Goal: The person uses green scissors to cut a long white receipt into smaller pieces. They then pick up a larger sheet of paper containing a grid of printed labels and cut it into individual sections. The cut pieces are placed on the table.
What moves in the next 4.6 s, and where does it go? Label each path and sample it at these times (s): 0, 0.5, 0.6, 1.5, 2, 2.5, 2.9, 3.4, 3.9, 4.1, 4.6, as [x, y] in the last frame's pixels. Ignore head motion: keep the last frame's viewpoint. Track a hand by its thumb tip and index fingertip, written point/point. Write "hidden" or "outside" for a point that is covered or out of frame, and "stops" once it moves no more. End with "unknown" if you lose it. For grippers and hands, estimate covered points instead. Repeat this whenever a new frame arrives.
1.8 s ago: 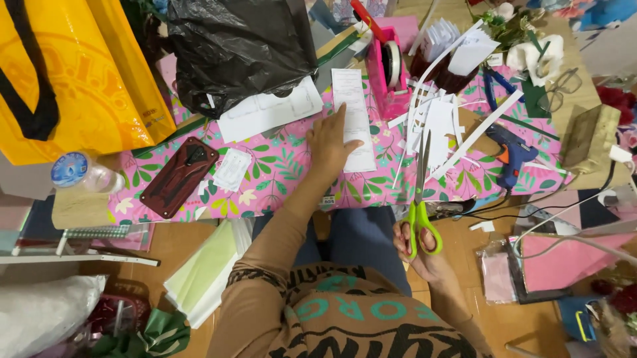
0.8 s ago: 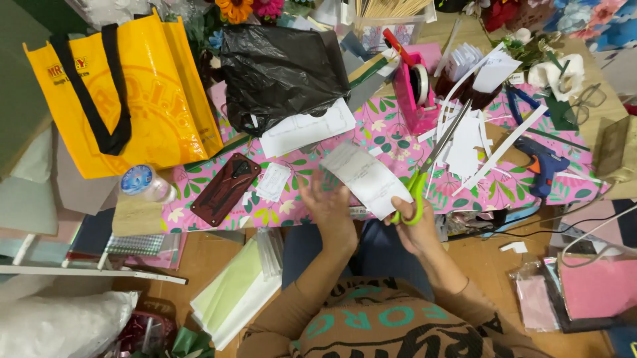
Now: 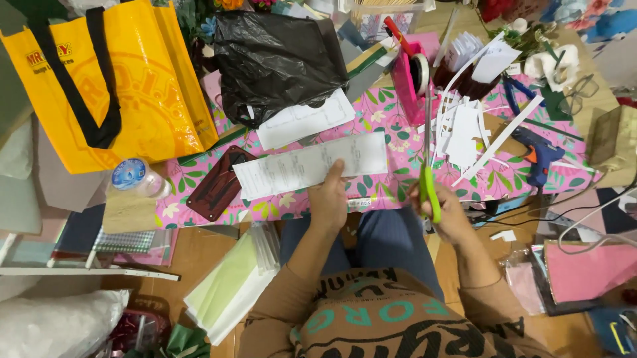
green-handled scissors: [427, 171] [384, 201] [384, 200] [382, 196] [380, 195] [382, 196] [384, 199] [385, 205] [386, 203] [387, 201] [396, 196]
long white printed paper strip: [311, 165] [334, 164] [335, 166] [336, 166] [335, 163] [337, 164] [339, 165] [338, 170] [343, 172] [342, 171] [325, 169]
left hand: [342, 160]/[335, 151] [362, 174]/[354, 169] [363, 169]/[355, 163] [366, 170]/[356, 165] [363, 160]/[352, 154] [363, 161]/[353, 156] [359, 165]/[351, 162] [345, 167]/[323, 161] [346, 172]/[322, 168] [346, 172]/[320, 168] [343, 169]/[329, 159]
right hand: [417, 203]/[409, 193] [393, 233]/[373, 223] [393, 233]/[374, 223] [390, 225]/[370, 221] [388, 221]/[376, 223] [385, 218]/[381, 225] [386, 220]/[387, 228] [389, 224]/[388, 235] [391, 222]/[387, 232] [391, 221]/[387, 231] [423, 210]/[395, 226]

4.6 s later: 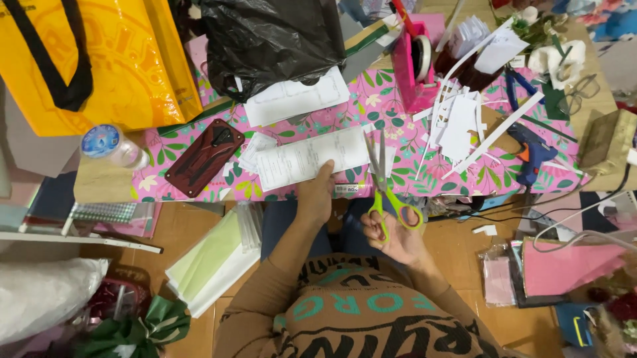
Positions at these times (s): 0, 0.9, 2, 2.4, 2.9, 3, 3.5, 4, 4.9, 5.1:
green-handled scissors: [384, 191] [367, 197] [372, 196] [380, 191] [380, 186] [380, 185] [377, 196] [370, 196] stops
long white printed paper strip: [313, 158] [331, 160] [339, 158] [351, 160] [353, 155] [353, 155] [333, 139] [352, 153] stops
left hand: [332, 159]/[318, 147] [354, 165]/[331, 148] [363, 163]/[334, 148] [374, 167]/[347, 152] [346, 160]/[326, 148] [343, 159]/[323, 147] [332, 144]/[322, 139] [353, 158]/[335, 149] stops
right hand: [411, 208]/[380, 221] [374, 226]/[359, 225] [374, 220]/[370, 228] [380, 212]/[374, 221] [381, 206]/[375, 217] [382, 205]/[375, 217] [393, 227]/[366, 224] [379, 228]/[359, 224] [374, 222]/[367, 226] [374, 220]/[369, 227]

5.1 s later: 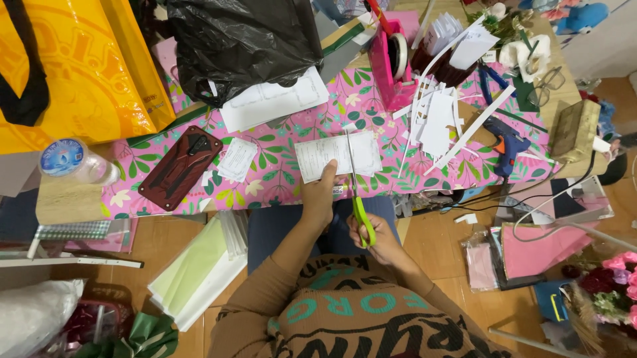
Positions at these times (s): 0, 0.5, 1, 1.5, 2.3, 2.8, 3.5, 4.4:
green-handled scissors: [356, 198] [362, 195] [366, 189] [365, 186] [355, 197] [355, 196] [357, 196] [363, 185]
long white printed paper strip: [335, 157] [343, 157] [351, 157] [337, 156] [346, 153] stops
left hand: [334, 162]/[315, 153] [344, 161]/[327, 156] [336, 160]/[333, 154] [323, 164]/[324, 155] [335, 164]/[334, 158] [333, 165]/[333, 159] [339, 162]/[338, 156] [342, 164]/[338, 152]
right hand: [360, 222]/[355, 229] [364, 218]/[358, 226] [367, 209]/[362, 221] [375, 202]/[363, 214] [364, 228]/[345, 227] [360, 225]/[350, 227] [356, 221]/[359, 231] [371, 202]/[362, 215]

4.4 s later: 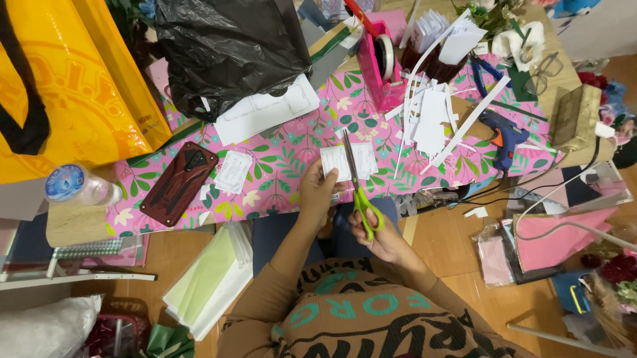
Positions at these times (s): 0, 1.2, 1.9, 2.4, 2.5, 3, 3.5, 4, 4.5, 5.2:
green-handled scissors: [358, 190] [388, 209] [409, 197] [408, 197] [405, 196] [386, 187] [352, 191] [325, 206] [340, 195] [354, 185]
long white printed paper strip: [336, 163] [366, 162] [374, 155] [383, 157] [377, 158] [330, 166] [281, 174] [284, 174] [274, 187] [209, 163]
left hand: [335, 170]/[330, 159] [371, 175]/[356, 149] [374, 171]/[366, 129] [374, 174]/[379, 130] [369, 173]/[371, 131] [284, 196]/[298, 154] [282, 179]/[273, 156] [284, 179]/[283, 157] [278, 183]/[280, 169] [206, 169]/[196, 151]
right hand: [367, 206]/[360, 219] [396, 224]/[384, 242] [420, 218]/[404, 229] [419, 219]/[403, 230] [417, 217]/[402, 229] [396, 208]/[382, 220] [365, 207]/[355, 223] [339, 220]/[335, 237] [356, 215]/[345, 228] [368, 206]/[357, 219]

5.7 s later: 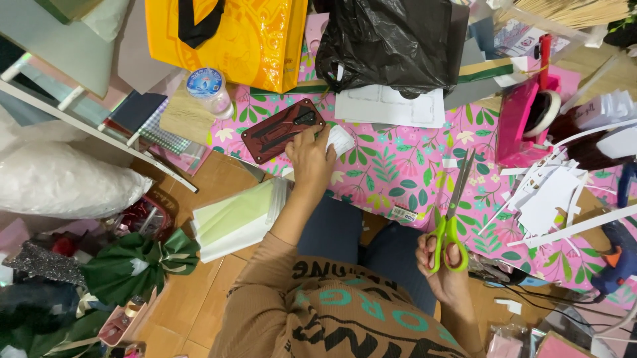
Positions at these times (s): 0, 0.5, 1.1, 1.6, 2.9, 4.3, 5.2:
green-handled scissors: [448, 219] [446, 221] [449, 225] [438, 225] [437, 236] [449, 237] [449, 235]
white sheet with label grid and text: hidden hidden hidden hidden [426, 111] [398, 123] [454, 9]
white sheet with label grid: [389, 106] [389, 106] [395, 104] [397, 101] [453, 67] [421, 64] [421, 64]
left hand: [328, 147]/[328, 127] [349, 150]/[337, 122] [385, 129]/[379, 115] [388, 125]/[388, 114] [424, 58]/[440, 51] [373, 136]/[384, 136] [394, 52]/[398, 49]
right hand: [454, 246]/[432, 251] [449, 246]/[428, 252] [449, 251]/[429, 256] [440, 251]/[420, 258] [436, 263]/[418, 268] [446, 259]/[430, 265] [446, 259]/[428, 264]

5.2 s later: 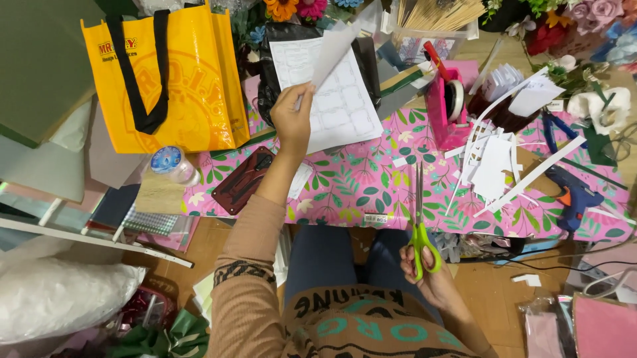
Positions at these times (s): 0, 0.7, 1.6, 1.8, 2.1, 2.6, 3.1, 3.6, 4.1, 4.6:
green-handled scissors: [419, 225] [439, 220] [433, 223] [448, 234] [449, 262] [435, 277] [428, 273] [428, 274] [427, 276] [427, 268]
white sheet with label grid and text: [338, 48] [377, 173] [379, 186] [381, 184] [385, 181] [381, 176] [382, 176] [381, 178] [383, 179] [383, 189]
left hand: [310, 90]/[313, 87] [377, 233]/[381, 231] [392, 243]/[394, 246] [399, 238]/[396, 238] [412, 234]/[405, 230] [422, 240]/[413, 235] [425, 240]/[418, 239] [423, 241]/[416, 237] [423, 245]/[413, 240] [424, 254]/[413, 249]
right hand: [424, 248]/[412, 258] [441, 244]/[424, 247] [414, 244]/[420, 252] [431, 253]/[429, 256] [449, 285]/[432, 286] [438, 302]/[415, 293] [431, 305]/[408, 295] [425, 300]/[411, 302] [425, 303]/[417, 310] [427, 290]/[417, 300]

